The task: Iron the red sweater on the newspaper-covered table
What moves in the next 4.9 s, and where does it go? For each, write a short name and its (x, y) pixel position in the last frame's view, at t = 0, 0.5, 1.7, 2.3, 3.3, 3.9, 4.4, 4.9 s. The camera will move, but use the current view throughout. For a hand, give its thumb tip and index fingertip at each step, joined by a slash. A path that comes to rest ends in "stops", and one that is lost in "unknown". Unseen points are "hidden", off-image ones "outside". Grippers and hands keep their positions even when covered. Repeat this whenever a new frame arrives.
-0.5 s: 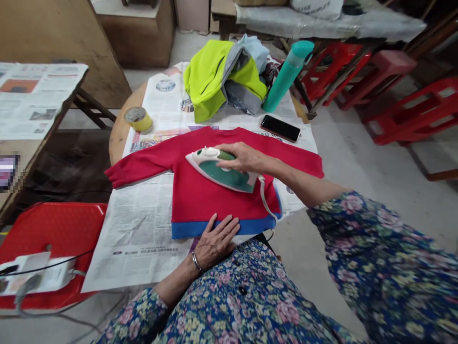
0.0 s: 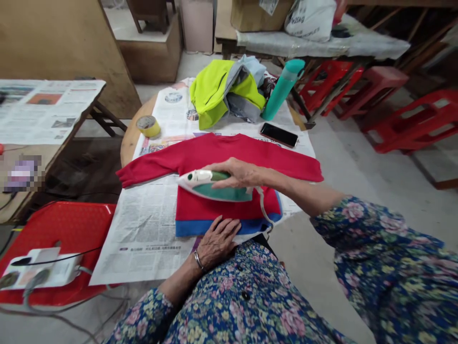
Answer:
white and teal electric iron: (218, 184) (222, 172) hidden (278, 211) (305, 210) (302, 208) (295, 180) (276, 164)
left hand: (235, 240)/(240, 225) (235, 240)/(242, 225) (235, 237)/(244, 221) (232, 233)/(238, 220) (267, 146)/(267, 143) (262, 150)/(263, 139) (253, 159)/(252, 148) (246, 168)/(249, 157)
right hand: (210, 188)/(198, 177) (214, 179)/(203, 164) unknown

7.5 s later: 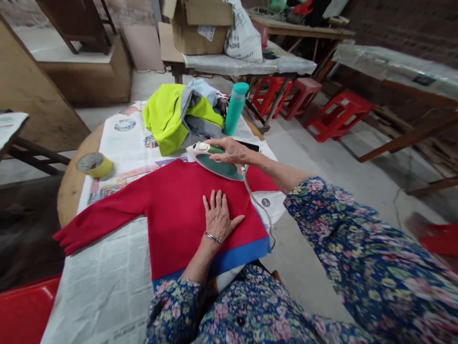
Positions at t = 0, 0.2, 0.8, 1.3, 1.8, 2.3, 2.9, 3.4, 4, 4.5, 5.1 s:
white and teal electric iron: (217, 160) (203, 169) (221, 165) (252, 205) (258, 210) (265, 215) (276, 218) (278, 224) (268, 234) (234, 229) (222, 230)
left hand: (242, 214)/(224, 195) (241, 213)/(225, 195) (240, 211)/(223, 192) (235, 223)/(221, 188) (231, 215)/(219, 188) (234, 223)/(219, 187) unknown
right hand: (207, 159)/(199, 146) (199, 167)/(186, 156) (210, 159)/(204, 152) (243, 197)/(240, 178) unknown

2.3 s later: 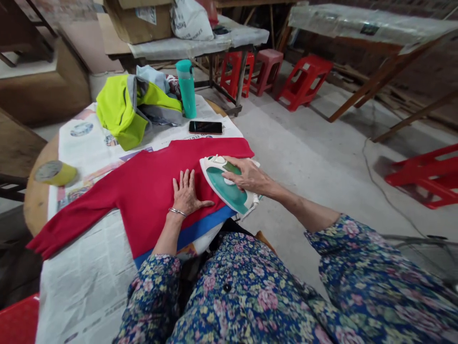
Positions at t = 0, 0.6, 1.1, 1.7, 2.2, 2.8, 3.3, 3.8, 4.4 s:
white and teal electric iron: (228, 183) (241, 184) (238, 186) (232, 198) (202, 201) (187, 202) (173, 194) (172, 177) (169, 181)
right hand: (221, 175)/(215, 161) (236, 174)/(231, 159) (230, 178)/(221, 166) (220, 196)/(209, 182) (184, 190)/(184, 172) (190, 177)/(182, 169) (188, 183)/(180, 176) (191, 184)/(183, 177) (193, 184)/(184, 177)

